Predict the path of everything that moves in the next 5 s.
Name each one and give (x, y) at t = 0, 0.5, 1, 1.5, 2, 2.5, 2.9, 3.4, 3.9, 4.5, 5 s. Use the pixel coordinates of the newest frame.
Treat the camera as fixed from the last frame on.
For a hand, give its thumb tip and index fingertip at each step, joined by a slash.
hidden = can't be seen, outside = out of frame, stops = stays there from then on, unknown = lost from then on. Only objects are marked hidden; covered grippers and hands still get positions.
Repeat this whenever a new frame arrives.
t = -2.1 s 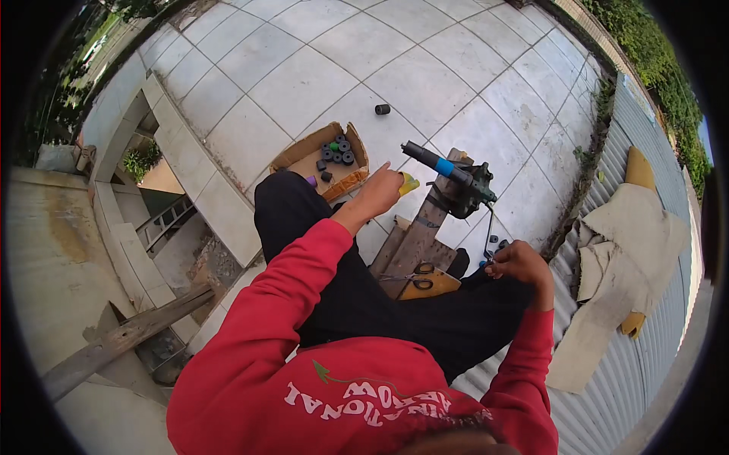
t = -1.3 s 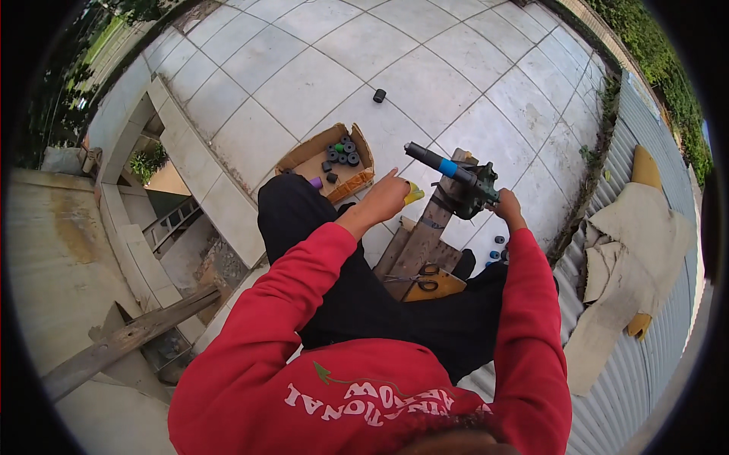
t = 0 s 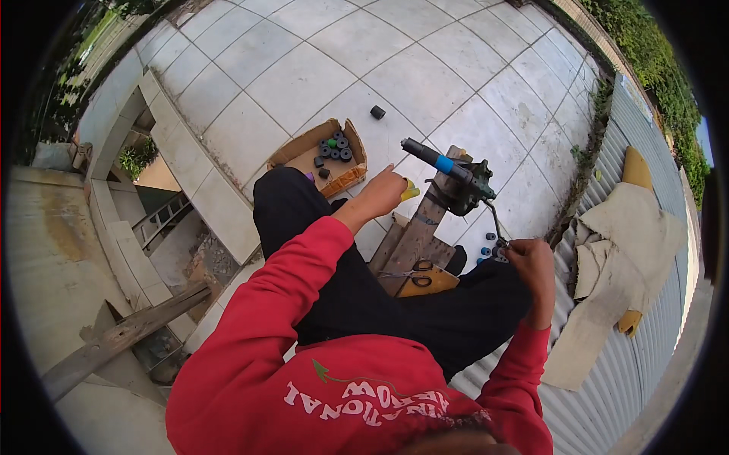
metal crank handle of thread winder: (497, 224) (475, 224) (488, 193) (508, 180) (502, 223) (474, 223) (489, 197) (507, 180) (502, 216) (478, 217) (499, 182)
small dark thread bobbin: hidden (367, 149) (382, 164) (385, 169) (386, 151) (379, 134) (370, 132) (357, 128) (380, 157) hidden hidden
right hand: (507, 252)/(512, 249) (466, 249)/(471, 246) (488, 193)/(491, 190) (525, 169)/(528, 167) (514, 245)/(518, 243) (466, 251)/(470, 248) (484, 201)/(487, 198) (520, 168)/(525, 166) (519, 243)/(525, 240) (471, 234)/(474, 229) (505, 174)/(508, 170)

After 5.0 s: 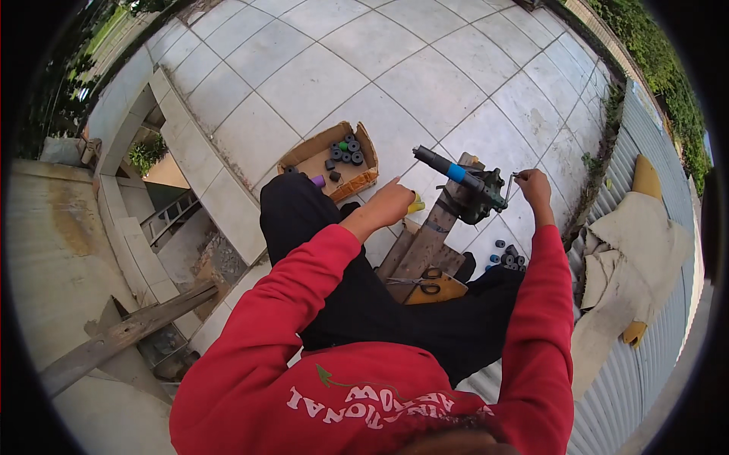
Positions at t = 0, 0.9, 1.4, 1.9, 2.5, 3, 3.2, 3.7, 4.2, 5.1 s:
metal crank handle of thread winder: (509, 189) (492, 240) (490, 207) (517, 188) (499, 238) (484, 227) (484, 222) (496, 208) (511, 189) (501, 237)
right hand: (516, 181)/(518, 178) (489, 274)/(494, 274) (490, 212)/(493, 210) (534, 175)/(538, 172) (503, 270)/(506, 268) (475, 251)/(479, 250) (473, 241)/(477, 242) (492, 210)/(497, 207) (517, 180)/(521, 177) (504, 271)/(506, 270)

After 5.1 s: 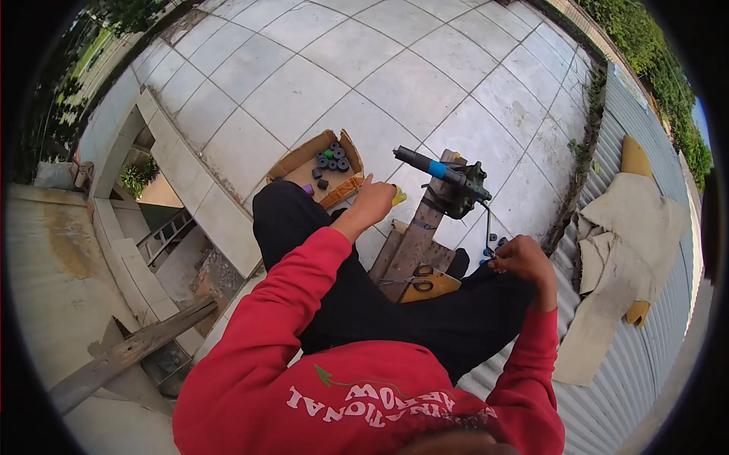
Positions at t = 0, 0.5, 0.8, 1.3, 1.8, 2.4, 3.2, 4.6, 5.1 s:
metal crank handle of thread winder: (489, 229) (474, 215) (489, 188) (506, 186) (483, 232) (475, 213) (482, 194) (492, 228) (472, 225)
left hand: (386, 197)/(388, 198) (386, 200)/(388, 200) (386, 202)/(389, 203) (387, 203)/(390, 203) (388, 204)/(391, 204) (398, 198)/(398, 200) stops
right hand: (495, 263)/(497, 261) (467, 230)/(471, 227) (489, 185)/(491, 181) (527, 177)/(532, 174) (483, 268)/(486, 268) (467, 227)/(472, 229) (481, 197)/(484, 195) (499, 256)/(503, 252) (465, 249)/(469, 246)

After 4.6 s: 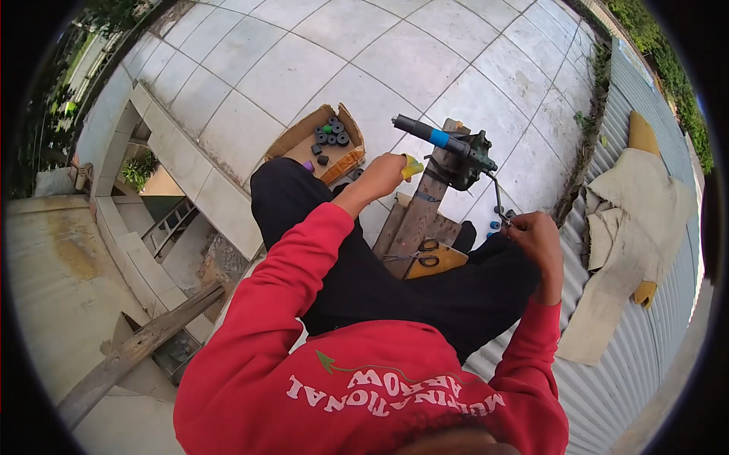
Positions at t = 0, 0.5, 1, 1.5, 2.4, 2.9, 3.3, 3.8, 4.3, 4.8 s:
metal crank handle of thread winder: (499, 200) (479, 198) (491, 164) (500, 151) (493, 203) (479, 199) (478, 197) (479, 195) (498, 199) (498, 199)
left hand: (401, 172)/(406, 176) (399, 173)/(403, 176) (395, 173)/(397, 175) (399, 173)/(401, 177) (398, 172)/(400, 175) (401, 160)/(399, 160) (401, 157)/(402, 155) (406, 157)/(405, 155) (402, 161)/(402, 158) (361, 157)/(356, 131)
right hand: (507, 230)/(511, 226) (472, 222)/(476, 219) (486, 170)/(490, 165) (508, 139)/(511, 136) (500, 236)/(504, 234) (472, 229)/(477, 227) (470, 224)/(474, 222) (481, 216)/(483, 202) (426, 142)/(431, 125) (416, 138)/(425, 126)

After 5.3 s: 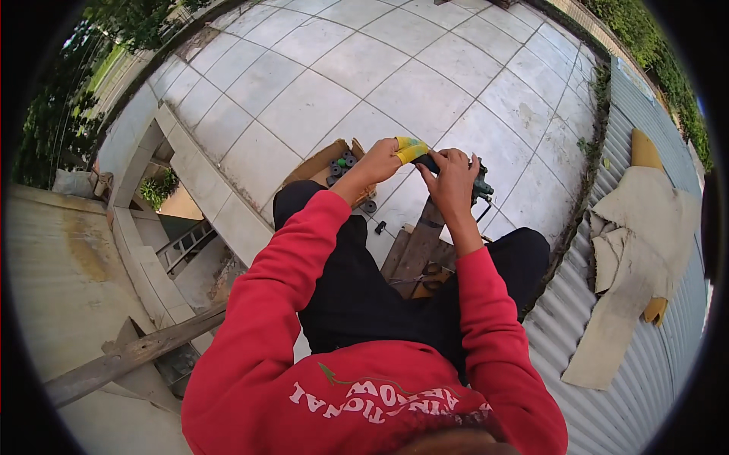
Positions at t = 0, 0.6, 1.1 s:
left hand: (418, 152)/(422, 148) (410, 149)/(414, 151) (397, 140)/(398, 145)
right hand: (424, 167)/(433, 151) (392, 176)/(417, 166) (373, 209)/(370, 199)

